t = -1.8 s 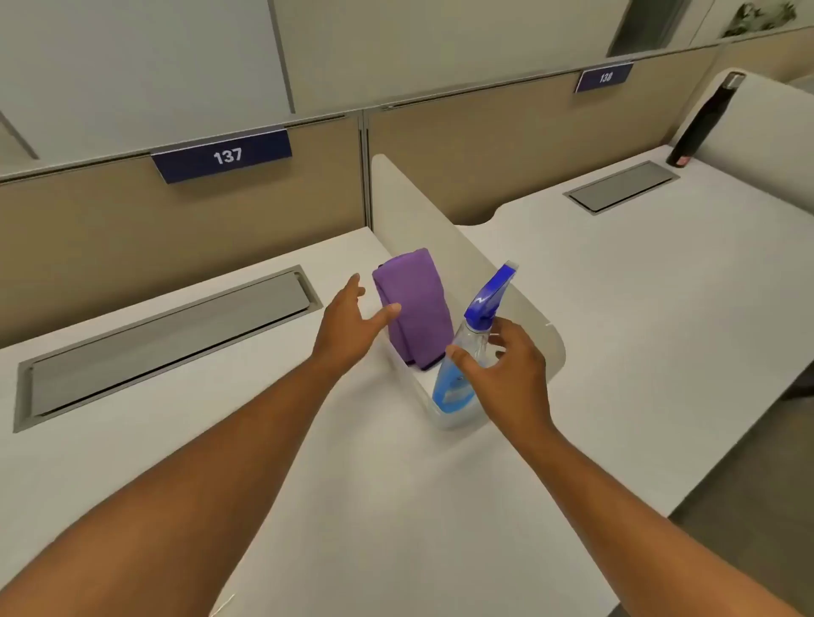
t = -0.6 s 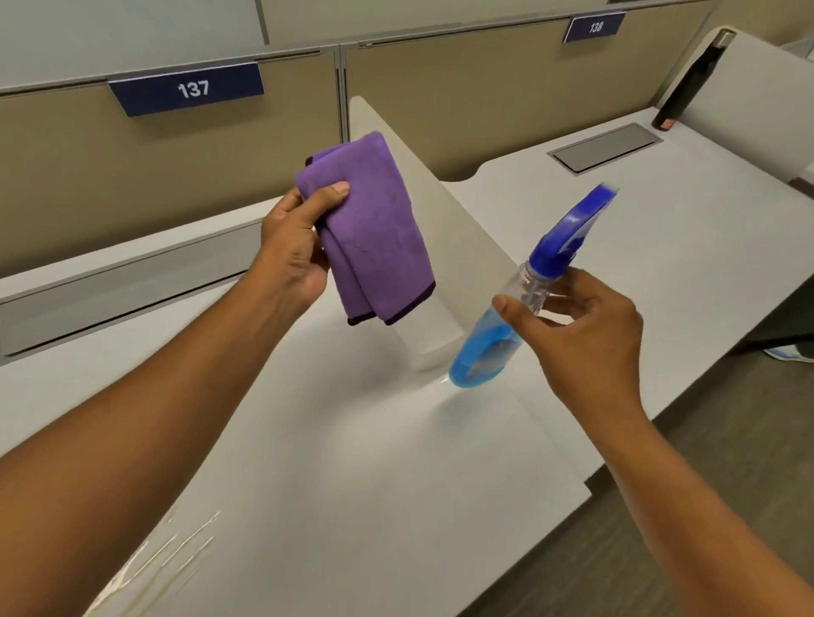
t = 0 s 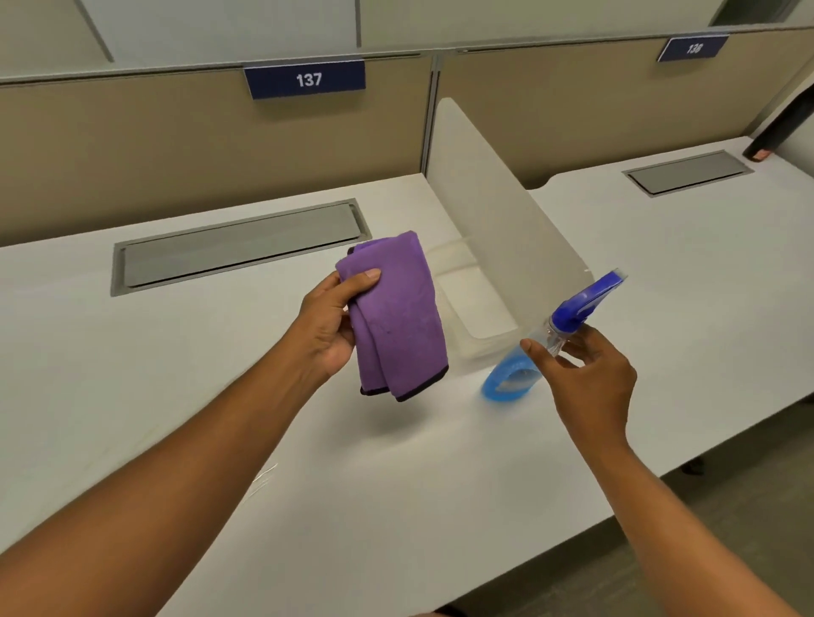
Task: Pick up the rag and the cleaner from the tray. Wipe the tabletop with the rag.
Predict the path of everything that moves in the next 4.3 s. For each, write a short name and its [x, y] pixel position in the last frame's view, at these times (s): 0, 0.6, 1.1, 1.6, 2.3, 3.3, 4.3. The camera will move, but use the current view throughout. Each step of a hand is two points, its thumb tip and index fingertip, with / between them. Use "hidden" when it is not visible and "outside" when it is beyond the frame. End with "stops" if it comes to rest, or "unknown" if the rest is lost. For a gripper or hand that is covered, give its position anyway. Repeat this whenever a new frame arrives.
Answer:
purple rag: [396, 315] [314, 390] [85, 467] [74, 467] [148, 520] [155, 406] [235, 510]
left hand: [381, 275]/[376, 265] [283, 323]/[312, 317] outside/[29, 471] outside outside outside outside
right hand: [525, 342]/[553, 325] [324, 391]/[339, 348] [68, 442]/[62, 412] [48, 506]/[61, 467] [120, 560]/[102, 528] [122, 423]/[118, 391] [199, 545]/[179, 513]

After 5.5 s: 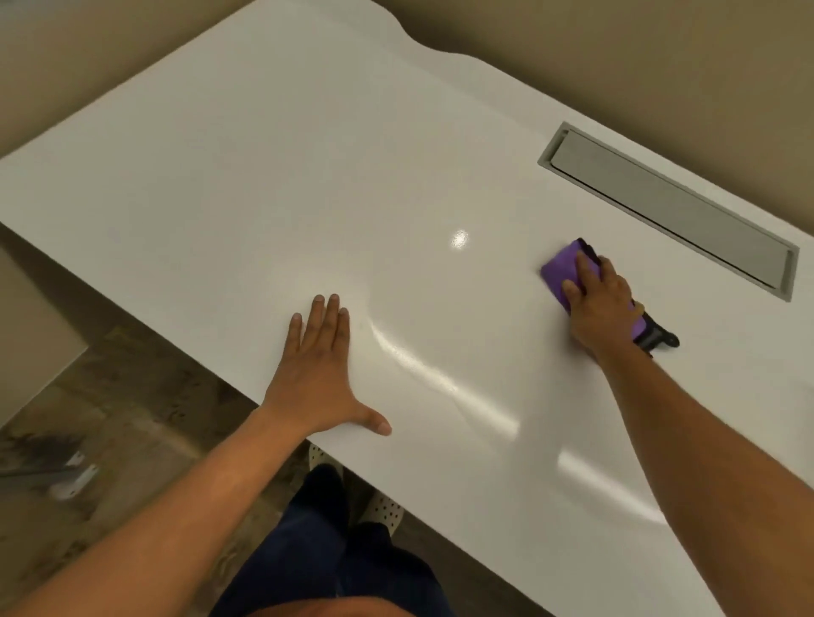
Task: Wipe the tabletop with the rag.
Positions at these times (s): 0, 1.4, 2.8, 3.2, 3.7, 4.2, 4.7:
purple rag: [598, 296] [452, 387] [623, 486] [688, 388] [453, 406] [423, 217] [586, 311]
left hand: [400, 425]/[340, 298] [395, 422]/[320, 310] [389, 432]/[343, 313] [402, 432]/[351, 308] [375, 420]/[319, 299] [359, 410]/[298, 295] [361, 409]/[298, 293]
right hand: [569, 283]/[582, 261] [414, 394]/[410, 355] [584, 471]/[589, 430] [654, 366]/[670, 342] [414, 407]/[413, 370] [393, 218]/[393, 191] [554, 298]/[572, 277]

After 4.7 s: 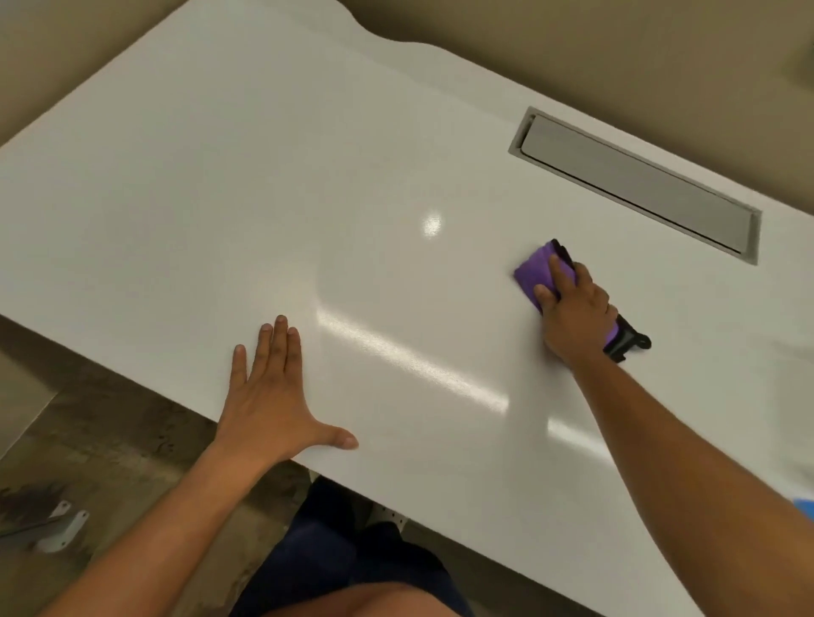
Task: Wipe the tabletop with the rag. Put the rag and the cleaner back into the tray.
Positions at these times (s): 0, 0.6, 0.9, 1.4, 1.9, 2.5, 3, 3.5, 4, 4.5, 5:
purple rag: [574, 300] [521, 391] [522, 395] [481, 356] [614, 350] outside outside outside outside stops
blue cleaner spray bottle: [805, 509] [805, 509] [805, 509] [805, 509] [805, 509] [805, 509] [805, 509] [805, 509] [805, 509] [805, 509] outside
left hand: [365, 432]/[283, 318] [380, 426]/[311, 318] [420, 383]/[395, 301] [464, 284]/[474, 304] [618, 309]/[622, 288] outside outside outside outside outside outside
right hand: [542, 290]/[557, 267] [503, 409]/[509, 376] [509, 409]/[501, 381] [521, 329]/[509, 318] [670, 340]/[698, 300] outside outside outside outside outside outside

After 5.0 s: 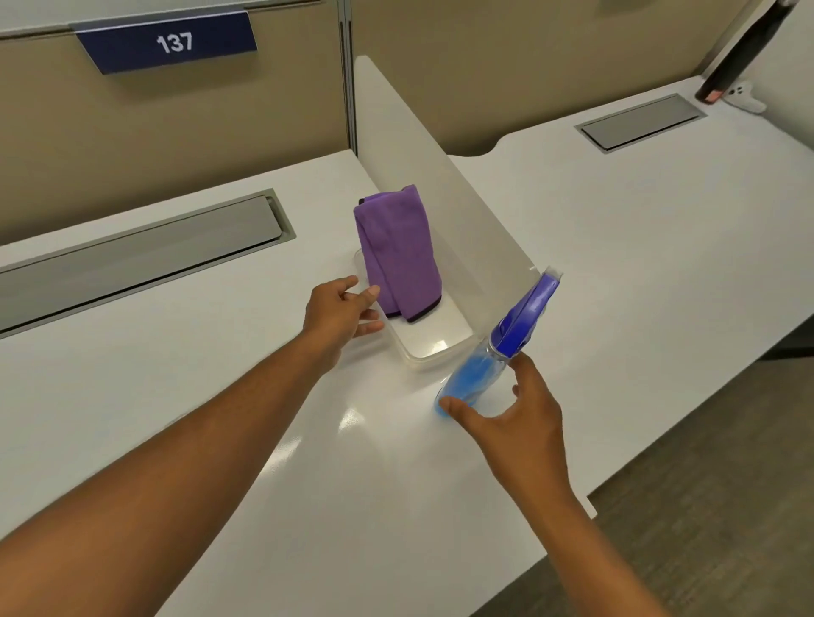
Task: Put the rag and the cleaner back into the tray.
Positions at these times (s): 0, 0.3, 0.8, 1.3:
blue cleaner spray bottle: [491, 354] [507, 325] [468, 250] [456, 285]
left hand: [376, 289]/[352, 279] [380, 304]/[360, 287] stops
right hand: [440, 398]/[496, 343] [455, 364]/[504, 311] [421, 273]/[467, 244] [414, 304]/[460, 278]

